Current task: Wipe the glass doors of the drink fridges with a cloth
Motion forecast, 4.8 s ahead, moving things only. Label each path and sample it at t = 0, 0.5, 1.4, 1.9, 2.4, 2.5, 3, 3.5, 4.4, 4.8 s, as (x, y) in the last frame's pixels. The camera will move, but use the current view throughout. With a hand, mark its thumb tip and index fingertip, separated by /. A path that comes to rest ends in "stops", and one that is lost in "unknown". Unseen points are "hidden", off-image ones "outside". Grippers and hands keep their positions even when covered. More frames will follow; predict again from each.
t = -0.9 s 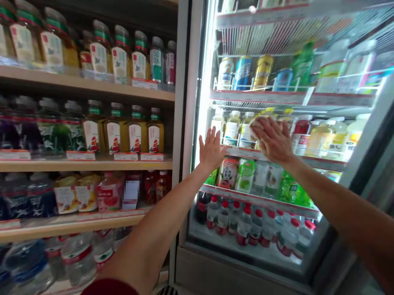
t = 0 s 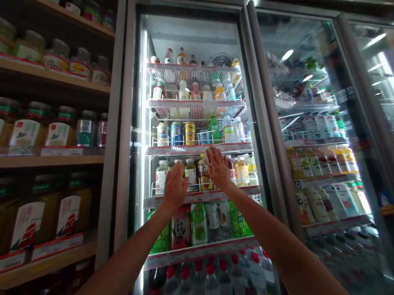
crumpled off-white cloth: (208, 157) (220, 152) (154, 153) (177, 141) (178, 115) (201, 116) (237, 105) (225, 78) (200, 62) (237, 65)
left hand: (187, 177)/(185, 164) (235, 163)/(229, 151) (169, 161)/(165, 150) (179, 149)/(180, 139) (177, 124)/(178, 114) (192, 124)/(197, 115) (228, 110)/(235, 101) (225, 88)/(230, 78) (205, 71)/(205, 63) (230, 70)/(235, 65)
right hand: (209, 168)/(205, 153) (242, 173)/(247, 160) (239, 177)/(244, 165) (236, 141)/(244, 132) unknown

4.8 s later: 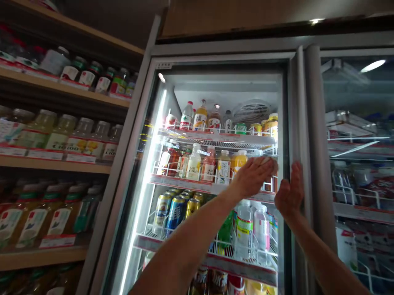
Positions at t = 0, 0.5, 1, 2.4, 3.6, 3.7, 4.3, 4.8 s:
crumpled off-white cloth: (268, 165) (228, 141) (187, 140) (205, 154) (184, 153) (204, 167) (190, 167) (185, 165)
left hand: (256, 172)/(266, 162) (228, 152)/(233, 140) (193, 153)/(195, 142) (208, 165)/(209, 152) (185, 167)/(186, 154) (201, 179)/(207, 166) (187, 178)/(191, 165) (189, 179)/(181, 158)
right hand: (282, 181)/(291, 164) (269, 155)/(276, 141) (261, 169)/(267, 152) (275, 184)/(283, 167) (259, 183)/(266, 167) (256, 183)/(262, 167) (258, 185)/(262, 170) (186, 171)/(188, 154)

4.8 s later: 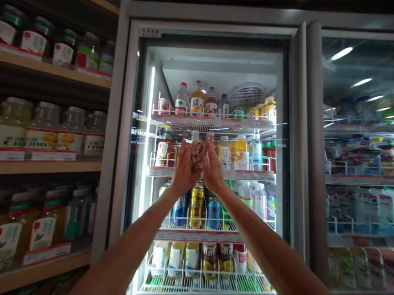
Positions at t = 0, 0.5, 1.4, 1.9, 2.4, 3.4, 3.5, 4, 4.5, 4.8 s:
crumpled off-white cloth: (197, 153) (179, 152) (234, 147) (229, 146) (267, 159) (250, 160) (208, 165) (206, 136) (190, 126) (144, 149)
right hand: (200, 160)/(200, 141) (178, 169)/(181, 152) (236, 156)/(237, 143) (228, 155)/(224, 143) (248, 164)/(252, 150) (238, 171)/(243, 157) (216, 177)/(213, 162) (216, 145)/(214, 131) (191, 137)/(187, 123) (157, 159)/(144, 146)

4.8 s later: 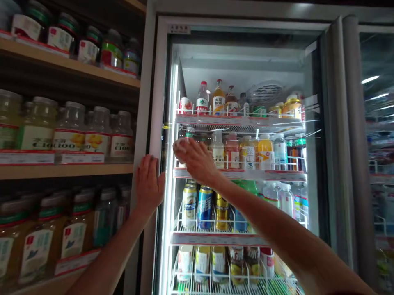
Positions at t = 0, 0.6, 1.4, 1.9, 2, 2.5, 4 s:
crumpled off-white cloth: (181, 149) (185, 141) (242, 158) (263, 200) (278, 192) (324, 171) (175, 195)
left hand: (163, 173)/(156, 158) (160, 184)/(154, 168) (199, 201)/(194, 184) (224, 207)/(216, 189) (226, 208)/(218, 190) (225, 207)/(218, 191) (166, 225)/(161, 207)
right hand: (194, 159)/(181, 146) (188, 166)/(177, 152) (235, 187)/(228, 172) (275, 203)/(266, 190) (285, 198)/(278, 185) (310, 194)/(311, 178) (188, 207)/(175, 195)

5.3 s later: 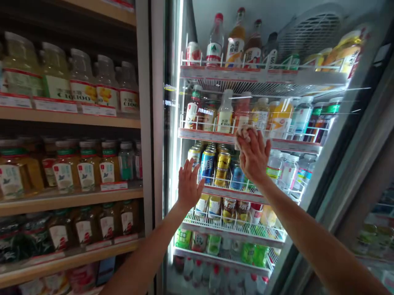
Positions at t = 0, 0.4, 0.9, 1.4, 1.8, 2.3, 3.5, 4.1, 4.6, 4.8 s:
crumpled off-white cloth: (246, 135) (259, 147) (248, 175) (309, 150) (343, 155) (251, 152) (282, 125) (194, 139) (185, 118) (163, 148)
left hand: (203, 180)/(201, 165) (215, 181)/(215, 166) (234, 181)/(236, 166) (238, 182)/(241, 167) (238, 180)/(242, 166) (225, 171)/(226, 155) (197, 160)/(192, 144) (178, 163)/(173, 147) (160, 158)/(151, 141) (158, 156)/(150, 140)
right hand: (235, 164)/(231, 149) (249, 171)/(246, 156) (258, 181)/(251, 169) (293, 170)/(296, 155) (308, 173)/(321, 158) (265, 161)/(265, 145) (258, 144)/(267, 125) (207, 147)/(199, 128) (185, 141)/(175, 125) (175, 152)/(162, 142)

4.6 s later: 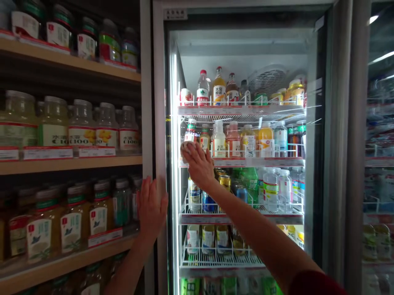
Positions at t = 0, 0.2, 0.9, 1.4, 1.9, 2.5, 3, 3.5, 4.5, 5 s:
crumpled off-white cloth: (187, 150) (167, 182) (210, 167) (311, 136) (259, 138) (261, 116) (221, 114) (171, 118) (234, 120) (257, 179)
left hand: (166, 193)/(156, 178) (164, 193)/(155, 177) (192, 180)/(184, 165) (210, 170)/(201, 154) (209, 170)/(202, 155) (206, 171)/(201, 156) (188, 167)/(182, 154) (160, 172)/(155, 158) (193, 180)/(189, 166) (221, 200)/(209, 186)
right hand: (188, 172)/(178, 158) (179, 185)/(166, 176) (222, 172)/(212, 160) (292, 152)/(296, 137) (274, 147)/(270, 132) (254, 133)/(251, 118) (220, 130)/(212, 115) (180, 134)/(167, 122) (230, 139)/(225, 125) (270, 173)/(264, 159)

